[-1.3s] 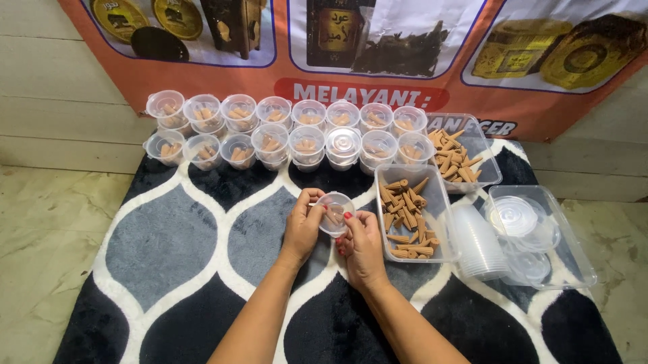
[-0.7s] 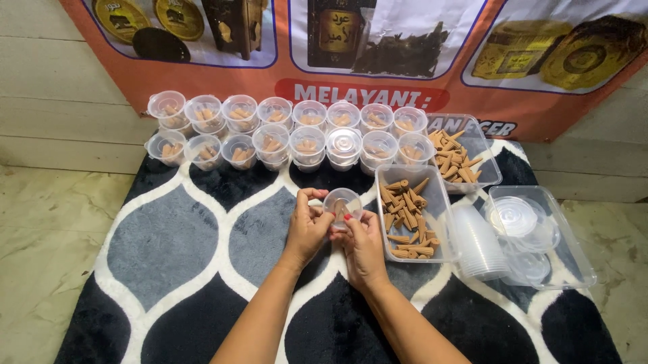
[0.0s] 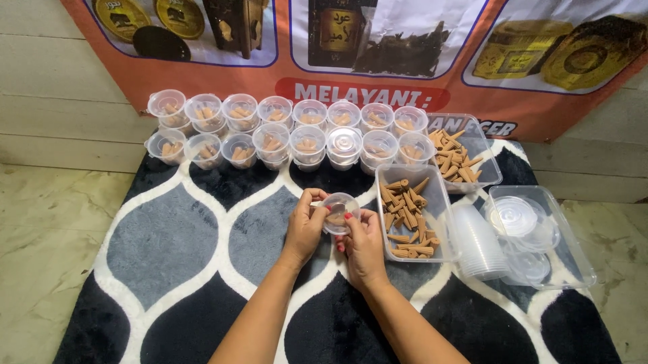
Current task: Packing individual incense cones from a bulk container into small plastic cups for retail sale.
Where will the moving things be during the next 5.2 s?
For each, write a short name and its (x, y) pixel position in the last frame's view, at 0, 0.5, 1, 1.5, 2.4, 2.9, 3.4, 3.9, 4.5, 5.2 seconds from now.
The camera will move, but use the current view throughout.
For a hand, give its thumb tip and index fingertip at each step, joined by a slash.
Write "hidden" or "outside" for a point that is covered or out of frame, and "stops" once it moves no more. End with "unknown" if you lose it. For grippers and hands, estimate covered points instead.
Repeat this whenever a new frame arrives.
left hand: (328, 210)/(327, 200) (331, 216)/(325, 203) (328, 212)/(323, 201) (330, 213)/(328, 202) (338, 212)/(332, 193) (333, 204)/(334, 191) (341, 205)/(326, 196) (344, 221)/(331, 191) (331, 207)/(323, 192) (326, 209)/(330, 201)
right hand: (347, 214)/(354, 214) (348, 211)/(354, 211) (347, 214)/(353, 213) (345, 213)/(353, 210) (343, 216)/(355, 207) (340, 214)/(354, 200) (355, 211)/(344, 199) (365, 211)/(355, 198) (359, 211)/(351, 198) (337, 220)/(349, 213)

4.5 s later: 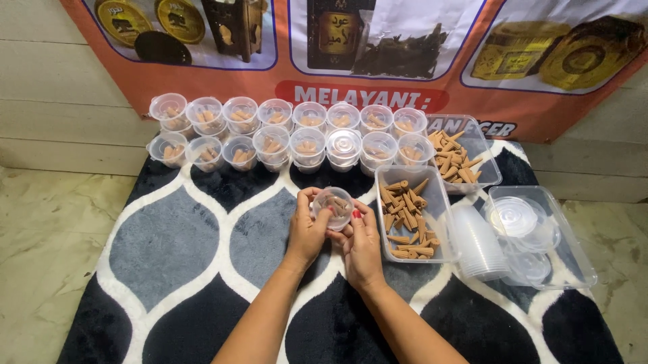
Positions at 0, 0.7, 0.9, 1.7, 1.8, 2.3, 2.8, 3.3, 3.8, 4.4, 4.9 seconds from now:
small clear lidded cup of incense cones: (333, 208) (336, 217) (337, 214) (339, 212) (338, 214) (337, 217) (338, 212) (329, 212) (332, 207) (338, 202) (351, 195)
left hand: (330, 208)/(322, 194) (325, 211)/(329, 203) (331, 219)/(331, 197) (325, 214)/(328, 199) (328, 208)/(333, 198) (328, 209)/(335, 199) (328, 209)/(332, 194) (346, 215)/(325, 196) (323, 207)/(323, 189) (338, 215)/(323, 188) (335, 212)/(332, 190)
right hand: (358, 212)/(350, 199) (336, 222)/(348, 214) (338, 215)/(347, 206) (345, 219)/(352, 212) (341, 220)/(347, 208) (338, 220)/(350, 207) (343, 216)/(350, 206) (349, 214)/(347, 211) (351, 213)/(349, 203) (355, 214)/(354, 207) (353, 217)/(361, 203)

